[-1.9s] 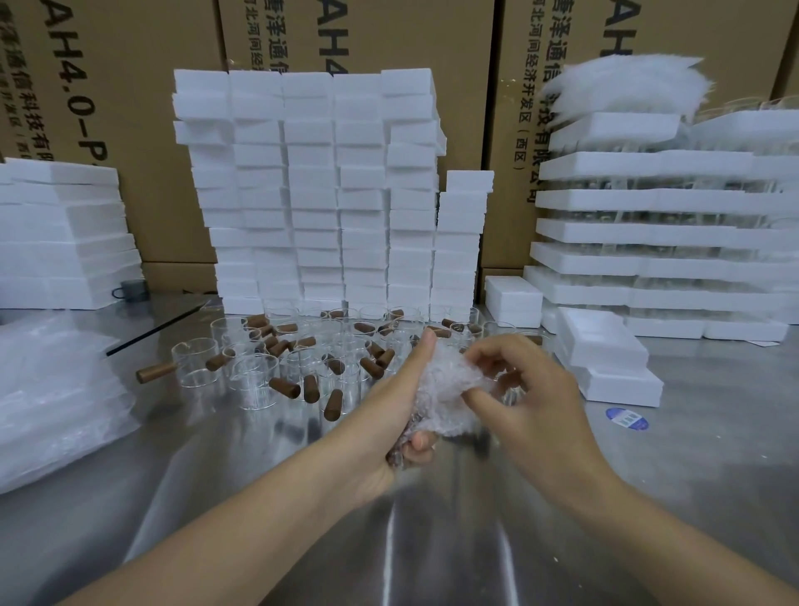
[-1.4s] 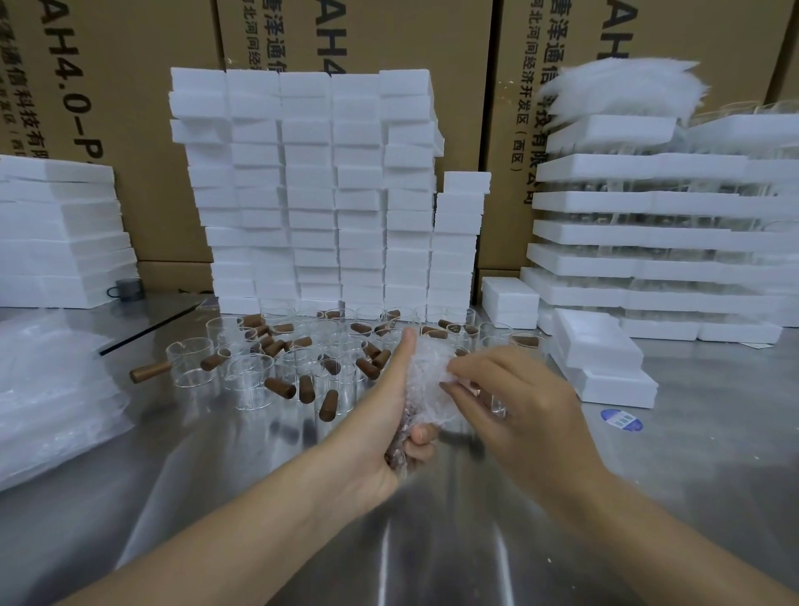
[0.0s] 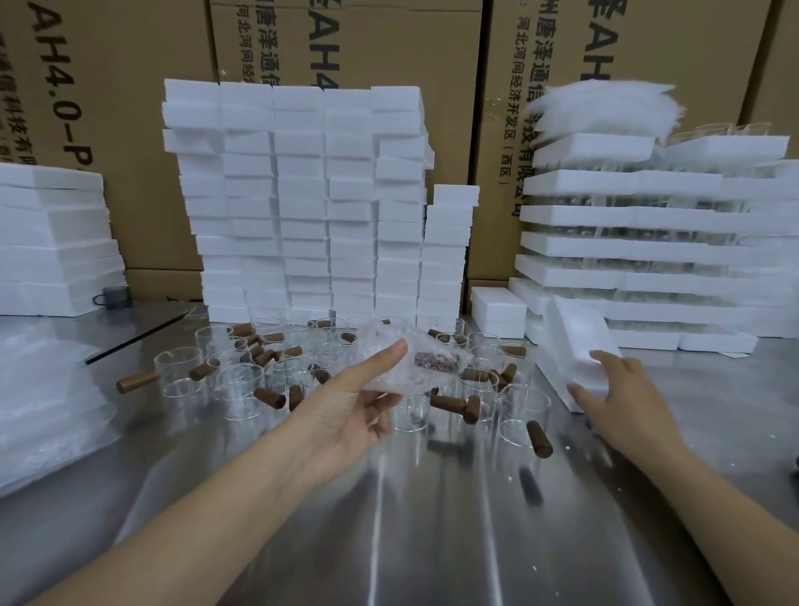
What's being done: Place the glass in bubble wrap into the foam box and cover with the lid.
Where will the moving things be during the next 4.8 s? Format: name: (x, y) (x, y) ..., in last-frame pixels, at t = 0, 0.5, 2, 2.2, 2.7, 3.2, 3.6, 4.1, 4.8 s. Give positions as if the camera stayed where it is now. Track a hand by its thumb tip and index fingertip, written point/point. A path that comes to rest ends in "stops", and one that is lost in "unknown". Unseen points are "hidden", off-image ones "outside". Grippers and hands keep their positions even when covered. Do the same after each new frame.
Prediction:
bubble-wrapped glass cup: (406, 359) (352, 326) (402, 417) (398, 423) (400, 414) (403, 410) (414, 398) (408, 428) (381, 435)
white foam box base: (579, 340) (476, 351) (415, 485) (415, 485) (415, 485) (415, 485) (416, 479) (419, 483) (420, 486)
left hand: (418, 354)/(406, 357) (361, 309)/(359, 318) (363, 456)/(390, 389) (369, 466)/(384, 388) (366, 445)/(381, 382) (334, 385)/(348, 384) (342, 428)/(341, 413) (344, 430)/(344, 415) (339, 434)/(347, 416)
right hand: (572, 385)/(592, 358) (515, 357)/(532, 366) (439, 403)/(441, 403) (437, 409)/(441, 405) (436, 400)/(436, 400) (437, 397)/(442, 392) (450, 383)/(447, 374) (438, 402)/(437, 399) (419, 426)/(423, 421)

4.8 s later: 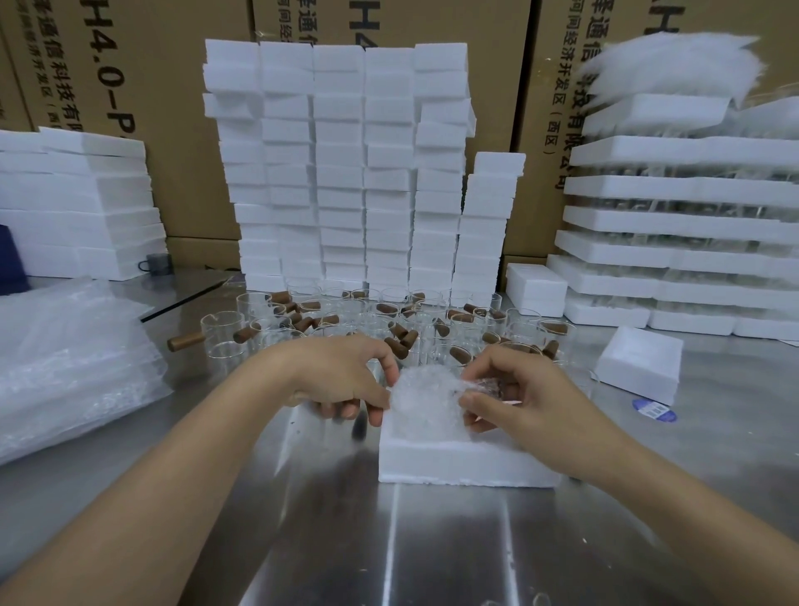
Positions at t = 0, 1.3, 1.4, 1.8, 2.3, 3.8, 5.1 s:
bubble-wrapped glass cup: (429, 401) (435, 400) (435, 399) (446, 399) (447, 405) (444, 406) hidden
white foam box lid: (639, 362) (639, 362) (639, 362) (639, 362) (639, 362) (481, 313) (478, 399)
left hand: (382, 399)/(390, 383) (451, 418)/(450, 368) (454, 420)/(461, 365) (444, 423)/(462, 364) (426, 418)/(444, 374) (444, 368)/(435, 246) (425, 441)/(439, 357)
right hand: (466, 395)/(470, 390) (467, 406)/(463, 393) (468, 408)/(466, 397) (476, 395)/(485, 389) (492, 453)/(476, 387) (565, 329)/(549, 322) (513, 359)/(510, 369)

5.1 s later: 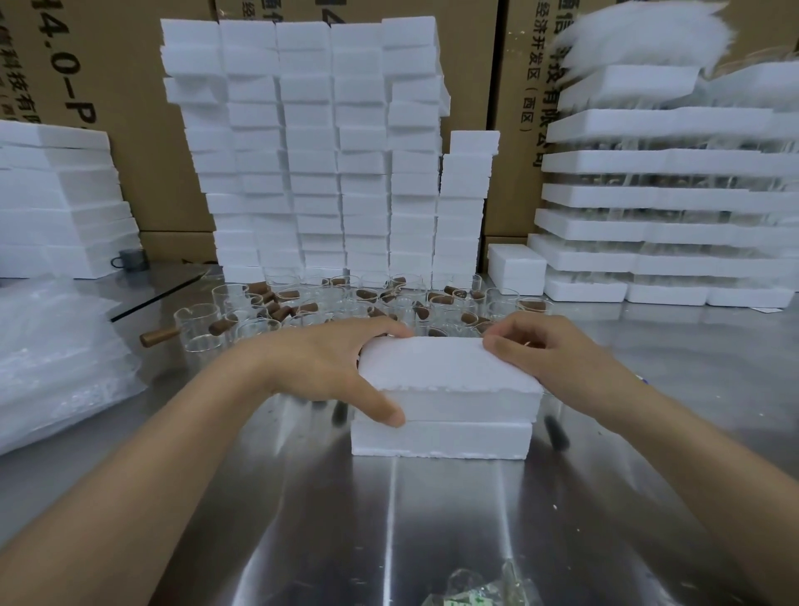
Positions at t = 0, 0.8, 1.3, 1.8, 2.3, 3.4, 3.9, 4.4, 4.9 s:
white foam box base: (439, 436) (439, 439) (440, 430) (453, 374) (476, 302) (479, 329) hidden hidden hidden
white foam box lid: (449, 377) (448, 380) (453, 376) (438, 324) (472, 251) (477, 278) hidden hidden hidden
left hand: (398, 421)/(413, 338) (395, 439)/(418, 339) (407, 437)/(433, 323) (399, 383)/(428, 299) (425, 363)/(404, 245) (416, 365)/(398, 267) unknown
right hand: (486, 336)/(483, 347) (486, 339)/(483, 346) (494, 331)/(484, 330) (503, 356)/(484, 284) (548, 260)/(503, 278) unknown

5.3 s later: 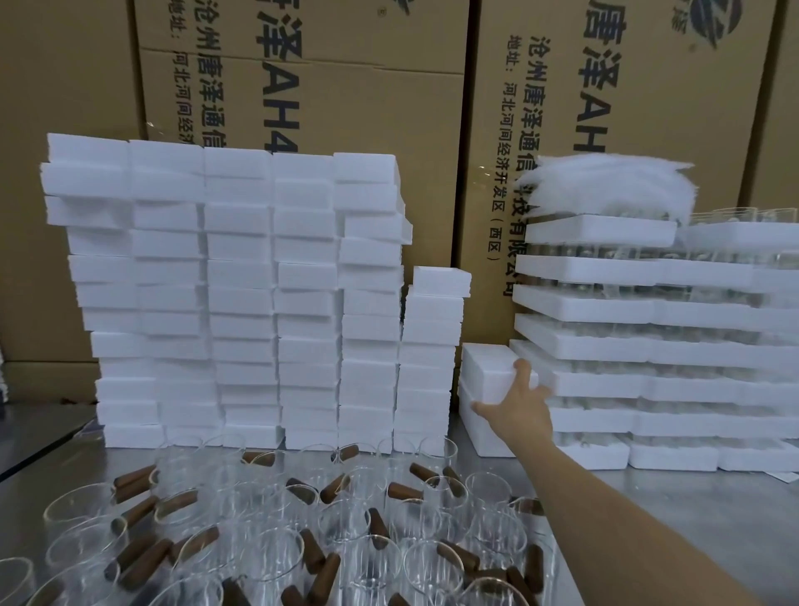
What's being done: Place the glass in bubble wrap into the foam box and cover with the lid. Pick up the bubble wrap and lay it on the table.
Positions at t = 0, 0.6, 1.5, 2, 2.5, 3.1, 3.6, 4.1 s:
two-piece white foam box: (438, 292) (438, 292) hidden hidden hidden (676, 603) (661, 596) hidden

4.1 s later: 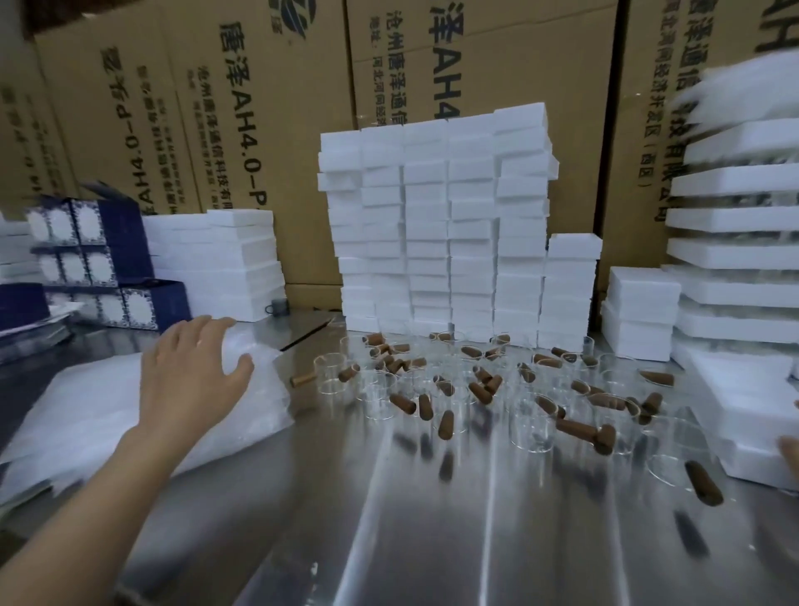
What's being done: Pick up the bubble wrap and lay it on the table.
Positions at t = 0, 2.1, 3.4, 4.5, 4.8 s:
bubble wrap sheet: hidden (368, 528) (505, 527) stops
glass cup with wooden handle: (449, 397) (449, 397) (451, 410) (557, 353) (560, 360)

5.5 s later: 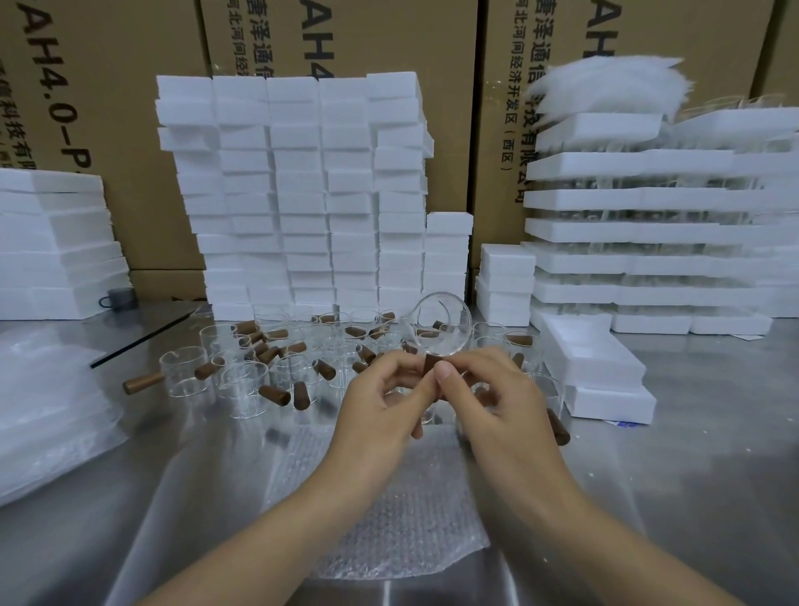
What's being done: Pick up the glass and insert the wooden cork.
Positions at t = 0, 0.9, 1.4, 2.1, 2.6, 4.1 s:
glass cup with wooden handle: (439, 327) (471, 325) (443, 336) (434, 347) (432, 366) (428, 340)
left hand: (440, 367)/(440, 368) (441, 383)/(439, 371) (451, 387)/(422, 340) (446, 385)/(408, 321) (441, 400)/(423, 341) (424, 357)/(414, 332)
right hand: (442, 364)/(426, 364) (464, 352)/(432, 354) (468, 352)/(446, 370) (459, 357)/(471, 327) (428, 397)/(437, 330) (460, 374)/(449, 332)

